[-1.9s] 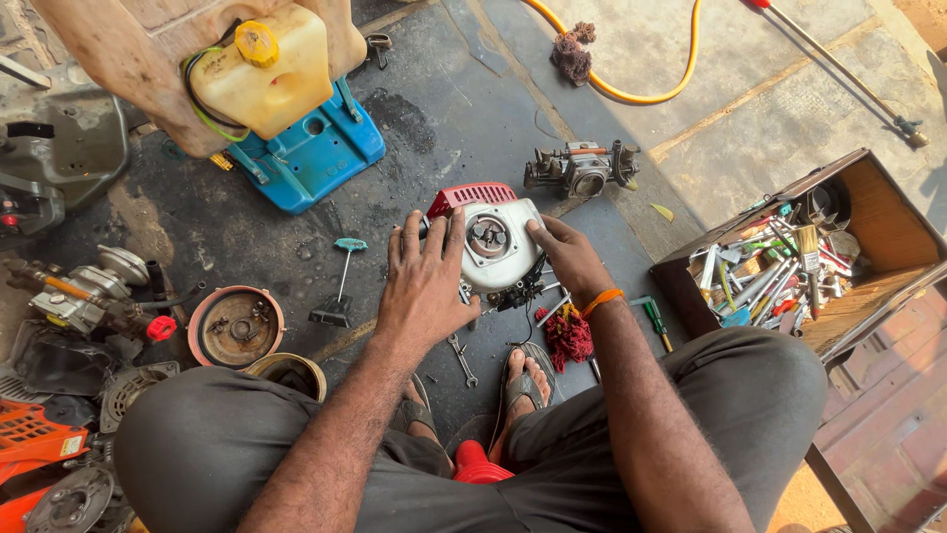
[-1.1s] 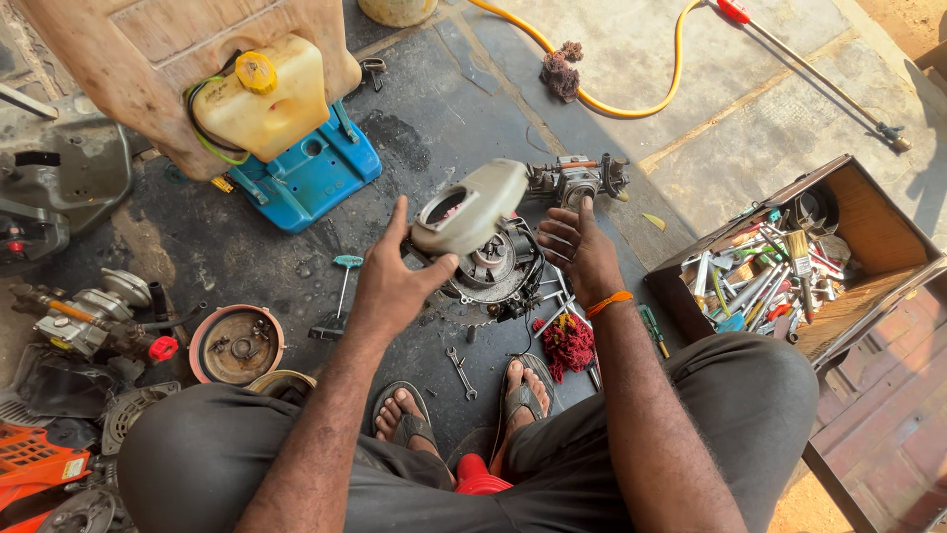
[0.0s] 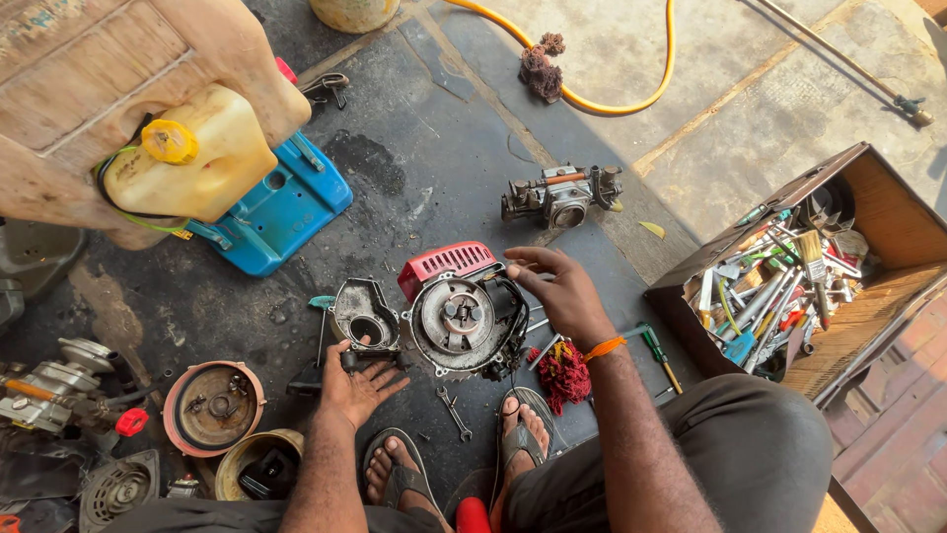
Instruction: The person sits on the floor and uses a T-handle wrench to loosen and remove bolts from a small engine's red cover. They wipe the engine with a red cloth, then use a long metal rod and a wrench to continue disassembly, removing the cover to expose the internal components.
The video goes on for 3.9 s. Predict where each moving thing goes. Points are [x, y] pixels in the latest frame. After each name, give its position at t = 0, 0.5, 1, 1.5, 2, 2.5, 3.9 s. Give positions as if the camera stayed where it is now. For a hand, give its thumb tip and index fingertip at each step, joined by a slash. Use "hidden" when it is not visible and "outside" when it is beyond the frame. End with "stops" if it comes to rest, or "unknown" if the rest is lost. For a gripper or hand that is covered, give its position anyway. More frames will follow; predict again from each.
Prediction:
small engine with red shroud: [462, 311] [462, 311] [462, 311] [461, 314] [458, 323] [452, 321] [436, 323]
small brass-colored bolt: hidden [488, 291] [503, 270] [526, 256] [526, 256] [526, 256] hidden
left hand: [346, 335]/[373, 334] [337, 343]/[346, 368] [305, 320]/[309, 348] [440, 263]/[424, 259] [446, 290]/[420, 255] [452, 325]/[407, 250] [449, 336]/[400, 252]
right hand: [512, 272]/[508, 258] [488, 273]/[485, 272] [510, 248]/[509, 246] [522, 288]/[518, 304] [519, 291]/[499, 300] [517, 286]/[498, 283] [506, 293]/[502, 264]

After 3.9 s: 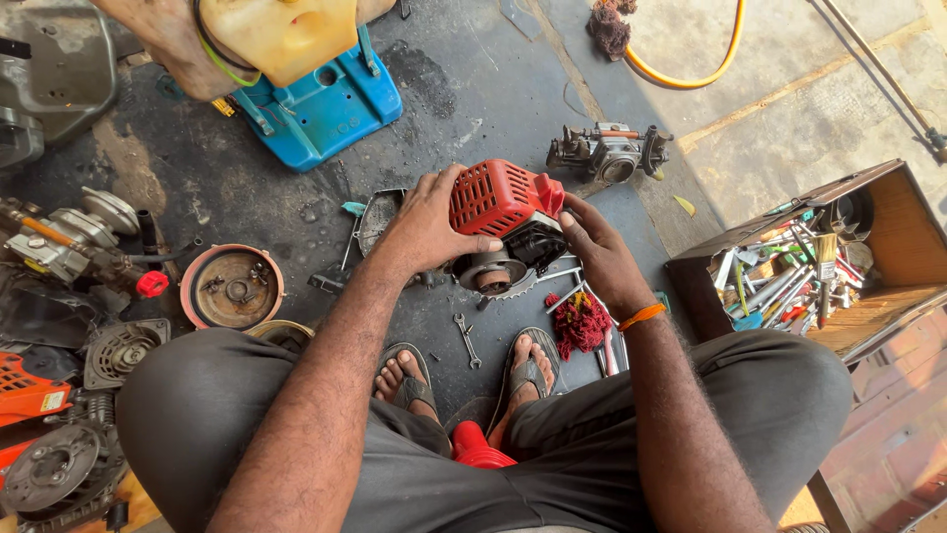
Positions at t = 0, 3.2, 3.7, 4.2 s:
left hand: [497, 252]/[460, 163] [307, 311]/[223, 260] [241, 262]/[191, 243] [481, 320]/[447, 223]

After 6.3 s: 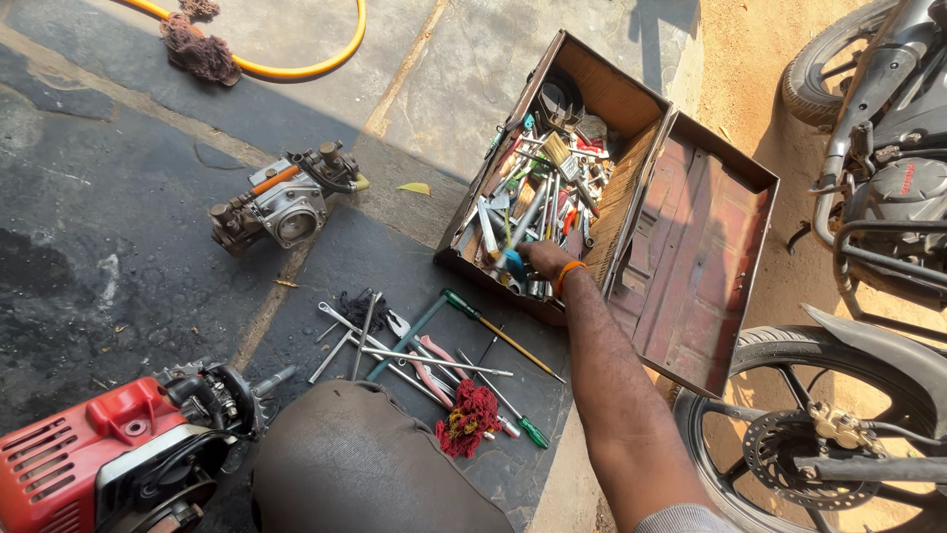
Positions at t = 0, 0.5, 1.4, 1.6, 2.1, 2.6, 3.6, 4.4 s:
small engine with red shroud: [118, 456] [118, 456] [118, 456] [121, 450] [150, 430] [158, 413] [159, 410] [151, 411]
green-handled pliers: hidden hidden [531, 221] [507, 194] [263, 476] [236, 451] [203, 452] [252, 454]
right hand: [522, 247]/[518, 249] [495, 253]/[529, 255] [556, 209]/[553, 246] [519, 193]/[514, 221] [278, 494]/[291, 502] [218, 474]/[297, 468] [196, 485]/[274, 445] [253, 485]/[343, 478]

